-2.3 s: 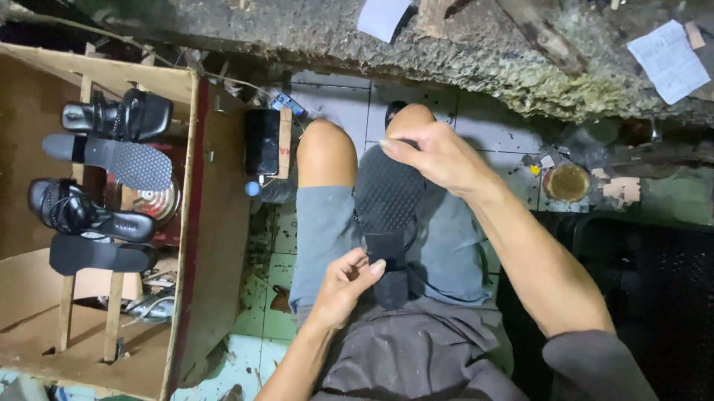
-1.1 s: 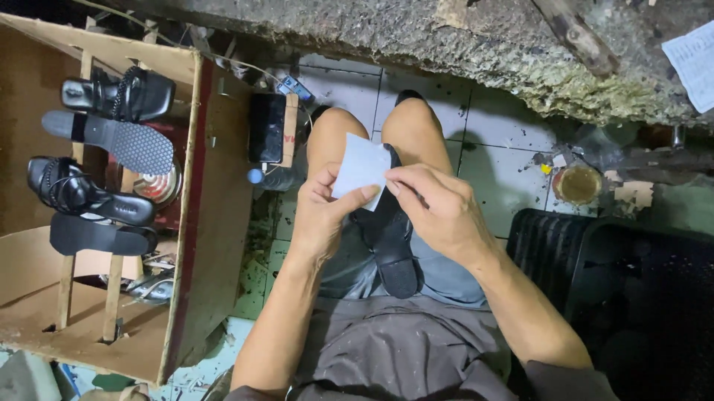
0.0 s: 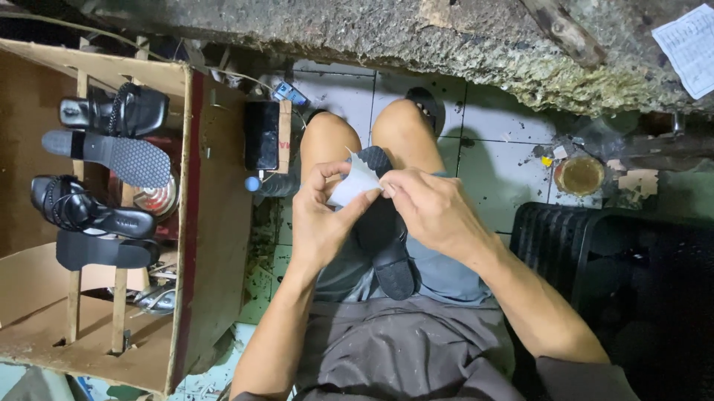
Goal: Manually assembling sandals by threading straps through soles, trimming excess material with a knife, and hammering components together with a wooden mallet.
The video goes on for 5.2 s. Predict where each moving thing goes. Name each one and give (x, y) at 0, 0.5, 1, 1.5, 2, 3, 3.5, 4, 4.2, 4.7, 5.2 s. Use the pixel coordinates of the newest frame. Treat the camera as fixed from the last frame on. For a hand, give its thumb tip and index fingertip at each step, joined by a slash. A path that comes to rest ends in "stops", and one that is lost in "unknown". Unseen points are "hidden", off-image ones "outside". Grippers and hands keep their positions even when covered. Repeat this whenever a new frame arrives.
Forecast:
black heeled sandal with sole attached: (384, 232) (384, 232) (384, 232) (384, 232) (384, 232) (378, 214) (379, 211) (384, 228) (381, 236) (380, 243) (402, 249)
white sticker sheet: (356, 183) (381, 168) (400, 145) hidden hidden hidden hidden hidden hidden hidden hidden
left hand: (374, 194)/(353, 169) (392, 182)/(374, 156) (403, 163)/(381, 130) (443, 136)/(445, 140) (393, 181)/(409, 175) (370, 252)/(336, 208) (376, 249)/(337, 205) (374, 261)/(348, 210) (371, 256)/(345, 213) (350, 220)/(336, 191) (377, 201)/(385, 199)
right hand: (392, 186)/(381, 183) (410, 177)/(400, 172) (434, 163)/(423, 160) (474, 146)/(471, 137) (425, 179)/(428, 147) (394, 247)/(400, 234) (396, 247)/(400, 229) (381, 264)/(398, 250) (378, 279)/(399, 256) (388, 253)/(421, 256) (410, 207)/(427, 220)

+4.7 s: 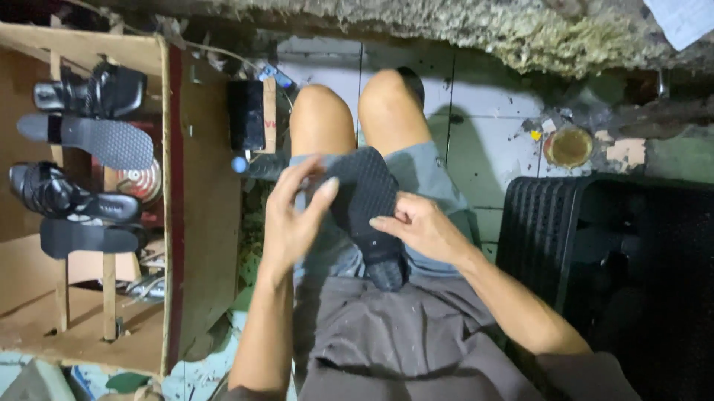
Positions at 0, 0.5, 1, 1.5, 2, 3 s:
black heeled sandal with sole attached: (369, 214) (394, 217) (401, 160) (467, 165) (480, 185) (628, 247)
left hand: (338, 188)/(322, 159) (365, 169)/(372, 167) (338, 154)/(332, 122) (445, 205)/(455, 201) (426, 252)/(431, 251) (591, 280)/(572, 250)
right hand: (378, 223)/(411, 225) (397, 173)/(415, 186) (453, 245)/(436, 198) (470, 211)/(473, 199) (460, 242)/(487, 211) (594, 283)/(592, 278)

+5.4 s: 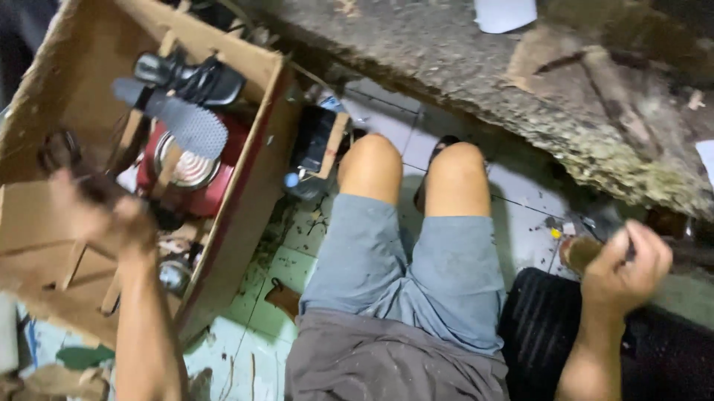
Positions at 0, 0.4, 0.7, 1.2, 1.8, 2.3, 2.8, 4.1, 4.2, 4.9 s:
black strappy sandal upper with pink underside: (98, 184) (401, 254) (429, 253) (449, 261) (451, 249) (445, 248) (443, 252) (438, 263) (435, 253) (380, 159)
wooden-handled hammer: (614, 98) (614, 68) (534, 226) (512, 260) (491, 249) (537, 216) (525, 208) (490, 219) (523, 227) (512, 260)
left hand: (114, 180)/(70, 179) (377, 198)/(376, 173) (429, 202)/(428, 191) (449, 206)/(450, 194) (454, 205)/(455, 197) (455, 207)/(457, 198) (458, 211)/(461, 200) (455, 212)/(458, 210) (425, 193)/(421, 186) (419, 238)/(411, 228)
right hand: (632, 231)/(631, 223) (605, 90)/(636, 80) (520, 232)/(525, 234) (502, 262)/(503, 267) (492, 250)/(497, 259) (530, 226)/(504, 253) (519, 217)/(506, 246) (490, 239)/(505, 231) (509, 250)/(521, 248) (492, 270)/(488, 278)

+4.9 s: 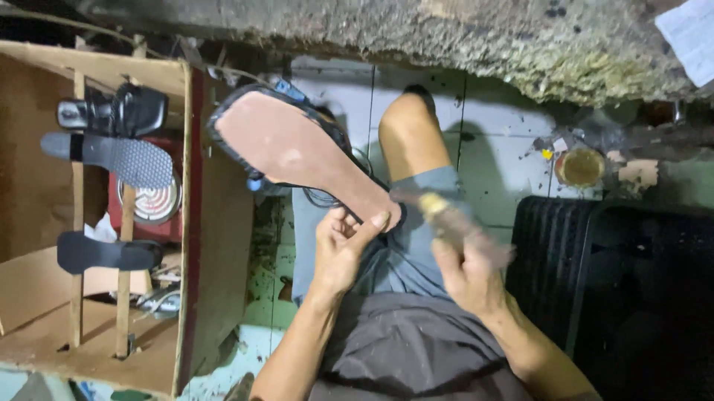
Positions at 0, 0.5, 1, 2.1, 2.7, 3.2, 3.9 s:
black strappy sandal upper with pink underside: (303, 156) (389, 219) (403, 221) (399, 224) (393, 221) (395, 223) (391, 236)
wooden-handled hammer: (455, 225) (481, 220) (481, 198) (441, 166) (423, 190) (415, 190) (486, 158)
left hand: (372, 222)/(363, 214) (346, 204)/(332, 207) (402, 181)/(396, 175) (417, 186)/(414, 169) (408, 181)/(397, 181) (402, 187)/(398, 182) (388, 168)/(384, 195)
right hand: (444, 238)/(444, 245) (474, 233)/(467, 253) (475, 212)/(470, 223) (436, 177)/(449, 195) (420, 206)/(435, 195) (426, 201)/(429, 200) (478, 174)/(477, 198)

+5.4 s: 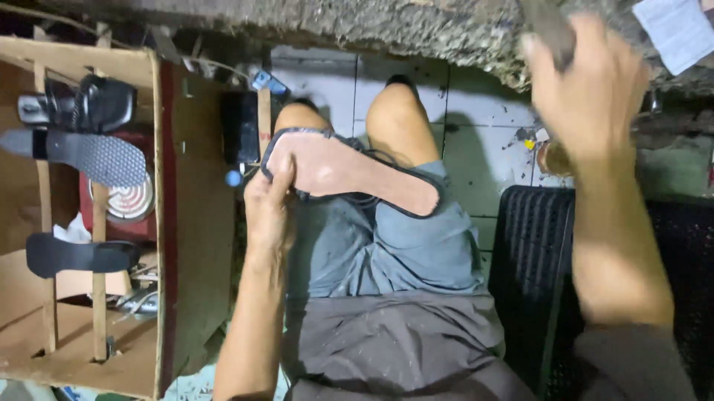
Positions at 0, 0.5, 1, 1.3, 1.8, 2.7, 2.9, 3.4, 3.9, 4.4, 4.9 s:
black strappy sandal upper with pink underside: (348, 173) (332, 161) (350, 165) (361, 173) (370, 172) (355, 244) (371, 250) (373, 249) stops
wooden-handled hammer: (549, 28) (571, 33) stops
left hand: (288, 157)/(296, 144) (253, 159)/(240, 141) (365, 214)/(361, 200) (372, 222)/(368, 209) (389, 226)/(378, 213) (335, 203)/(332, 191) (359, 211)/(359, 202) (362, 206)/(364, 198) (376, 235)/(371, 199) (371, 233)/(377, 196) (372, 235)/(377, 188)
right hand: (527, 42)/(555, 32) (398, 209)/(391, 187) (393, 204)/(390, 183) (395, 220)/(391, 206) (395, 224)/(394, 216) (419, 224)/(411, 214) (395, 227)/(384, 224) (389, 240)/(387, 235) (393, 238)/(392, 231) (395, 236)/(391, 240) (398, 241)/(391, 236)

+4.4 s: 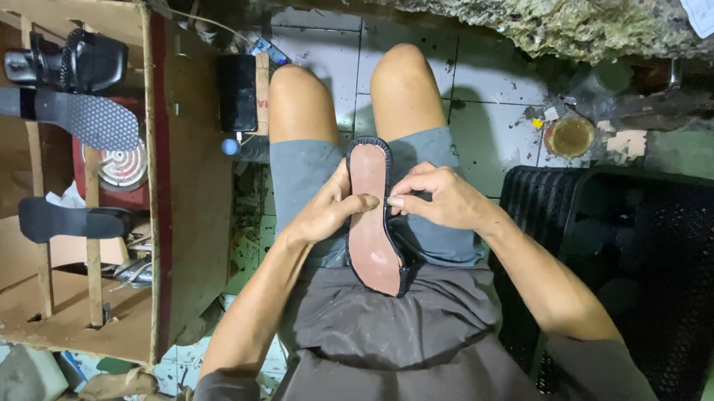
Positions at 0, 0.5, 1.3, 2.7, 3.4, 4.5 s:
black strappy sandal upper with pink underside: (373, 218) (374, 216) (364, 202) (382, 163) (368, 160) (368, 160)
black rubber outsole: (76, 221) (76, 221) (76, 221) (52, 227) (429, 167) (483, 185)
left hand: (369, 201)/(375, 163) (369, 202)/(376, 153) (364, 184)/(357, 153) (118, 223)/(76, 222) (383, 305)/(399, 269) (272, 115)/(239, 108)
right hand: (393, 202)/(388, 206) (395, 208)/(389, 202) (393, 181)/(389, 170) (448, 168)/(445, 151) (458, 211)/(389, 196) (509, 187)/(465, 203)

